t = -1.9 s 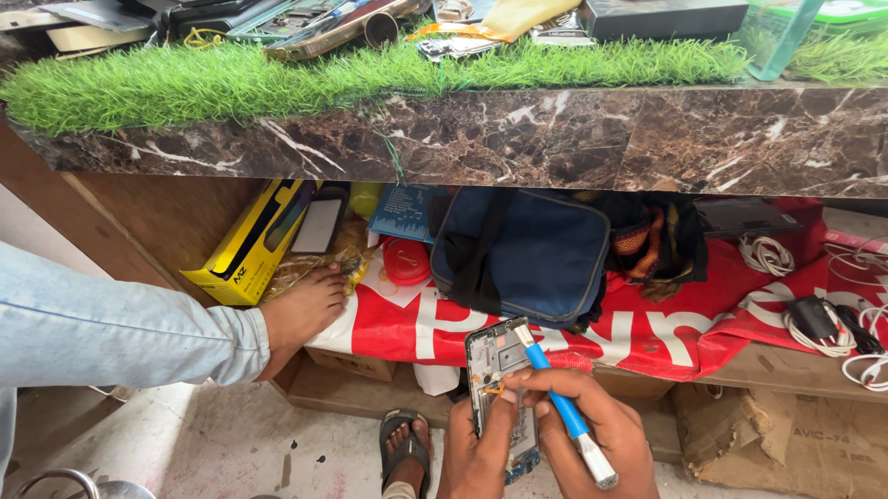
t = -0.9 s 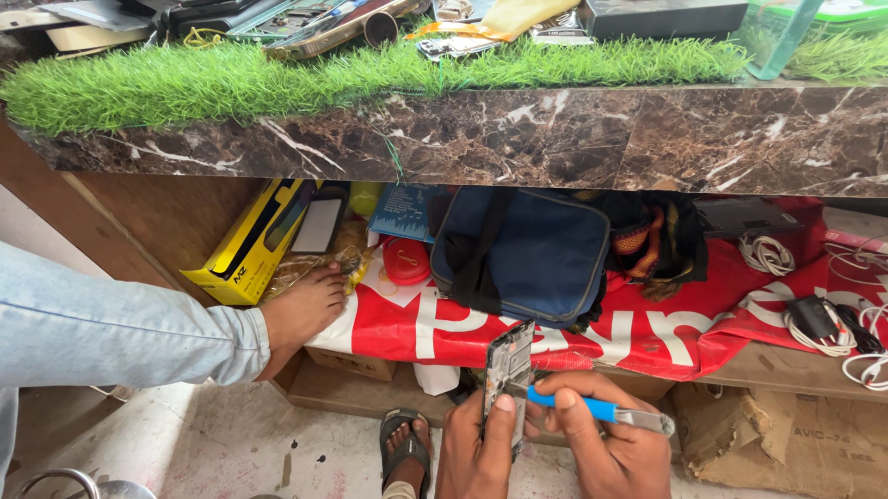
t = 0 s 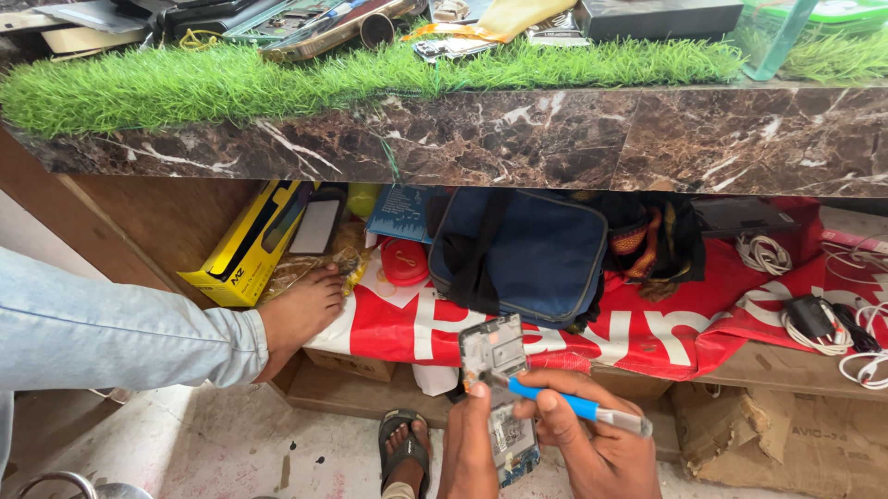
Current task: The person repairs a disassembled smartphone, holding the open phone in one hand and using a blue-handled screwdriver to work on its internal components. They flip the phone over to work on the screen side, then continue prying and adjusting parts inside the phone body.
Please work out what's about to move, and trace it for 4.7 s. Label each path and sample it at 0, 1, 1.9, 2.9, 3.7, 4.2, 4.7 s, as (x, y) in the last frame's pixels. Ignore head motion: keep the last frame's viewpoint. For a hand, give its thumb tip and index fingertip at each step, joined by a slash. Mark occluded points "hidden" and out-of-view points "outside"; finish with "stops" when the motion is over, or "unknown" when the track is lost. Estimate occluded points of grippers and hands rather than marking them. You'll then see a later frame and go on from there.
disassembled smartphone: (501, 401) (533, 414) (531, 413) (534, 413) (515, 410) stops
blue-handled repair tool: (572, 405) (574, 383) (577, 382) (581, 377) (638, 353) (636, 354) (644, 358)
left hand: (483, 410)/(478, 383) (516, 401)/(541, 407) (513, 413)/(522, 406) (516, 411)/(523, 410) (471, 377)/(556, 390) (466, 378)/(551, 386) (474, 390)/(552, 387)
right hand: (546, 394)/(531, 373) (539, 403)/(544, 380) (533, 403)/(541, 382) (540, 402)/(556, 379) (607, 360)/(614, 329) (602, 358)/(609, 333) (603, 363)/(616, 338)

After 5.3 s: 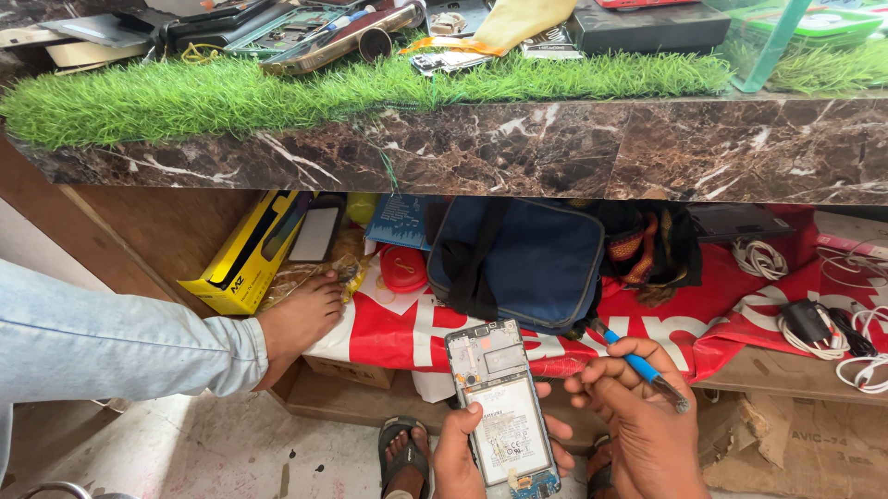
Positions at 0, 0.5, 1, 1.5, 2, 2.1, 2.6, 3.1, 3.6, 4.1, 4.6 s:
disassembled smartphone: (502, 413) (502, 413) (501, 413) (492, 418) (496, 422) (497, 422) (515, 424) (507, 412) (512, 407) (516, 406) (520, 405)
blue-handled repair tool: (638, 365) (638, 365) (629, 365) (623, 365) (624, 366) (623, 367) (646, 366) (594, 389) stops
left hand: (473, 403)/(545, 386) (473, 403)/(542, 386) (468, 401)/(544, 383) (438, 395)/(546, 402) (440, 401)/(552, 432) (440, 402)/(552, 435) (462, 398)/(568, 414) (462, 409)/(501, 395) (483, 416)/(523, 392) (490, 418)/(530, 395) (496, 421)/(526, 406)
right hand: (598, 374)/(610, 347) (612, 368)/(613, 350) (588, 369)/(596, 342) (588, 362)/(589, 343) (592, 362)/(591, 343) (591, 363)/(591, 344) (628, 344)/(605, 334) (521, 421)/(544, 378) (520, 421)/(546, 382) (525, 424)/(544, 386) (529, 425)/(546, 392)

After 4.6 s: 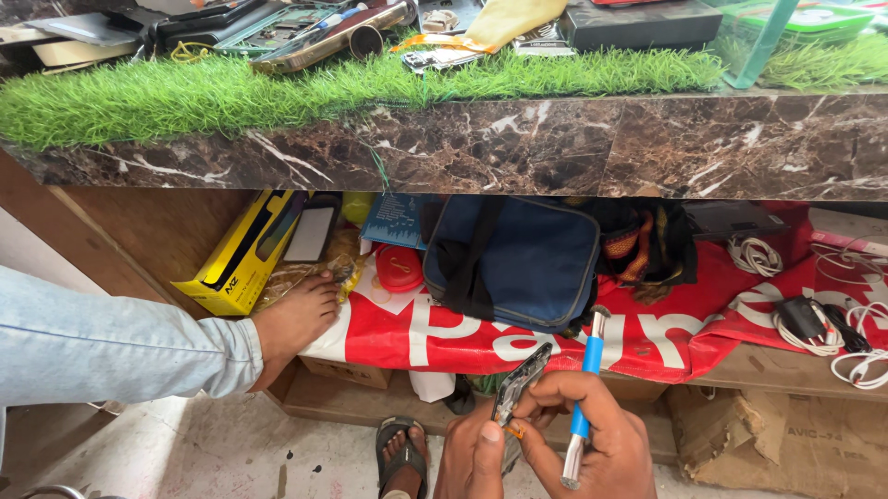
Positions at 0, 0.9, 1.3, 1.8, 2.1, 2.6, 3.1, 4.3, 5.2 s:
disassembled smartphone: (513, 405) (513, 407) (514, 407) (515, 410) (518, 418) (515, 407) (516, 401) (522, 425) (519, 409)
left hand: (489, 421)/(520, 405) (488, 421)/(522, 405) (488, 418)/(528, 390) (488, 426)/(511, 411) (467, 426)/(499, 410) (488, 421)/(527, 393) (496, 421)/(523, 382) (477, 407)/(518, 396) (494, 404)/(521, 419)

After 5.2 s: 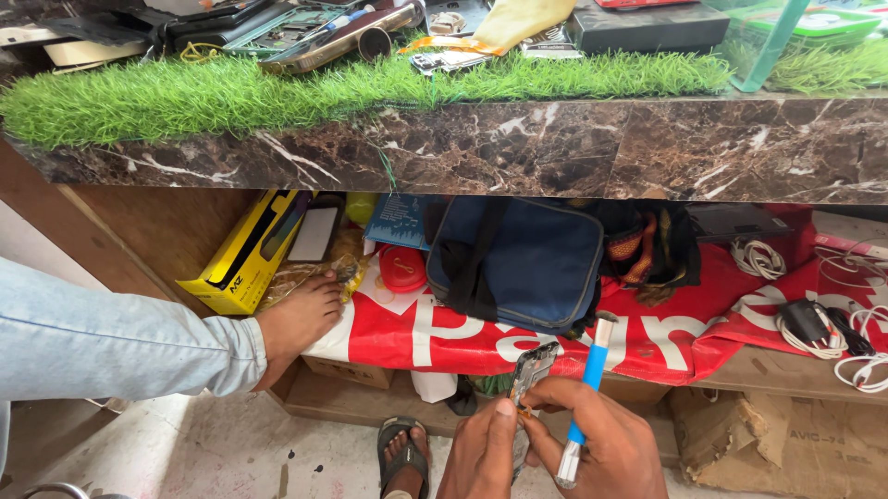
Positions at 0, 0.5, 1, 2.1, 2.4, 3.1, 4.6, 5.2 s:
disassembled smartphone: (524, 409) (534, 412) (531, 426) (524, 432) (526, 423) (511, 411) stops
blue-handled repair tool: (587, 395) (574, 382) (604, 379) (607, 402) (608, 389) (603, 399) (592, 417) (608, 412)
left hand: (499, 403)/(526, 419) (509, 404)/(545, 426) (517, 436)/(513, 399) (469, 400)/(509, 390) (476, 401)/(523, 384) (465, 393)/(537, 391) (467, 396)/(523, 390) (462, 392)/(531, 385)
right hand: (524, 421)/(537, 391) (553, 435)/(534, 393) (532, 417)/(554, 382) (526, 416)/(556, 392) (534, 405)/(562, 376) (629, 386)/(575, 368) (571, 398)/(566, 385) (588, 386)/(574, 379)

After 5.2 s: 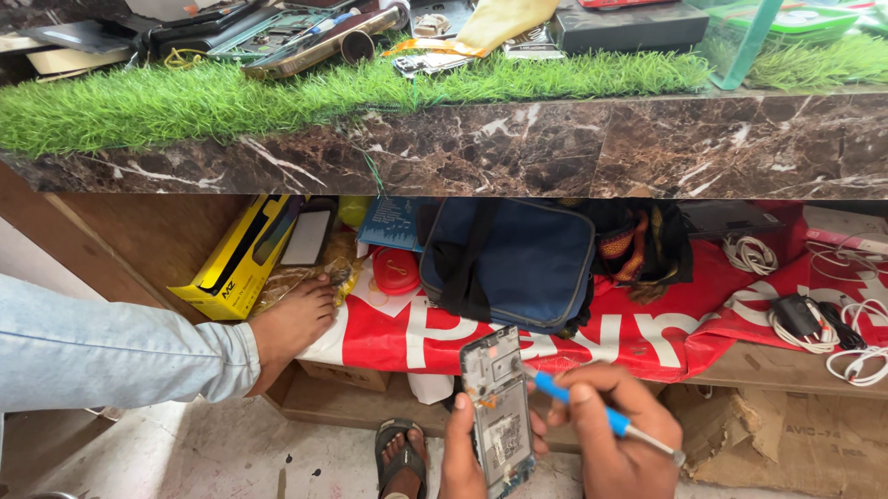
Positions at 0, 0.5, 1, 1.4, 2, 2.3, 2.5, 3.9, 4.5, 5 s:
disassembled smartphone: (498, 412) (499, 410) (510, 397) (513, 396) (525, 397) (528, 399) (531, 401) (497, 413) stops
blue-handled repair tool: (597, 412) (579, 405) (573, 375) (573, 376) (566, 381) (565, 382) (565, 383) (606, 361) (615, 365) (617, 369)
left hand: (454, 394)/(523, 385) (459, 406)/(519, 379) (483, 421)/(510, 378) (491, 425)/(518, 385) (510, 426)/(517, 386) (514, 427)/(523, 390) (517, 428)/(526, 390) (466, 390)/(533, 387) (478, 394)/(531, 391) (472, 406)/(530, 387)
right hand: (576, 386)/(563, 379) (567, 395)/(548, 368) (521, 408)/(545, 343) (527, 415)/(542, 347) (543, 412)/(541, 354) (544, 411)/(543, 357) (542, 413)/(543, 359) (629, 346)/(576, 340) (627, 348)/(584, 346) (607, 360)/(596, 352)

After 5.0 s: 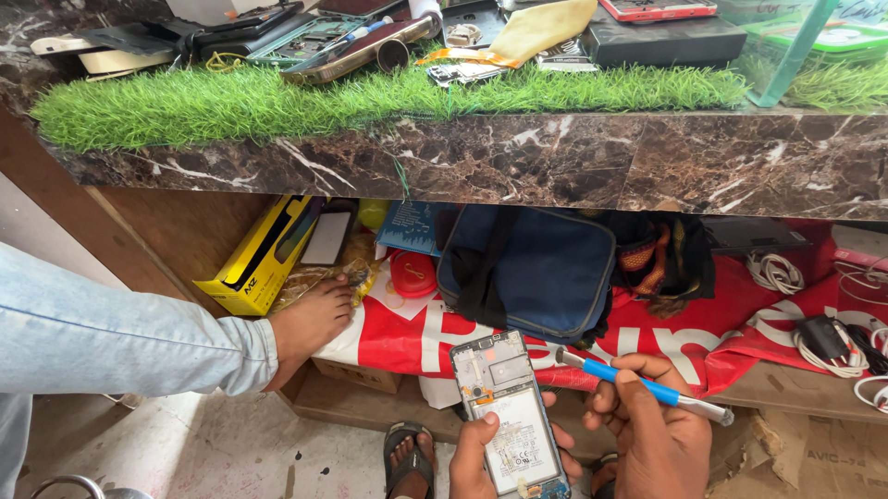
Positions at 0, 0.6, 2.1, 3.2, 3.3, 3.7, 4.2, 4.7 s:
disassembled smartphone: (511, 419) (526, 430) (521, 420) (516, 418) (514, 418) (523, 417) (523, 414) (479, 411)
blue-handled repair tool: (638, 384) (640, 386) (581, 426) (603, 394) (626, 382) (613, 392) (612, 408) (622, 385)
left hand: (488, 413)/(547, 397) (502, 423)/(565, 410) (475, 417)/(533, 401) (471, 407)/(529, 393) (466, 403)/(532, 391) (478, 411)/(535, 396) (485, 409)/(533, 390) (418, 390)/(501, 375)
right hand: (629, 375)/(618, 366) (628, 376)/(614, 368) (567, 417)/(556, 389) (588, 390)/(576, 360) (610, 379)/(598, 349) (599, 389)/(592, 359) (600, 402)/(585, 375) (613, 378)/(596, 355)

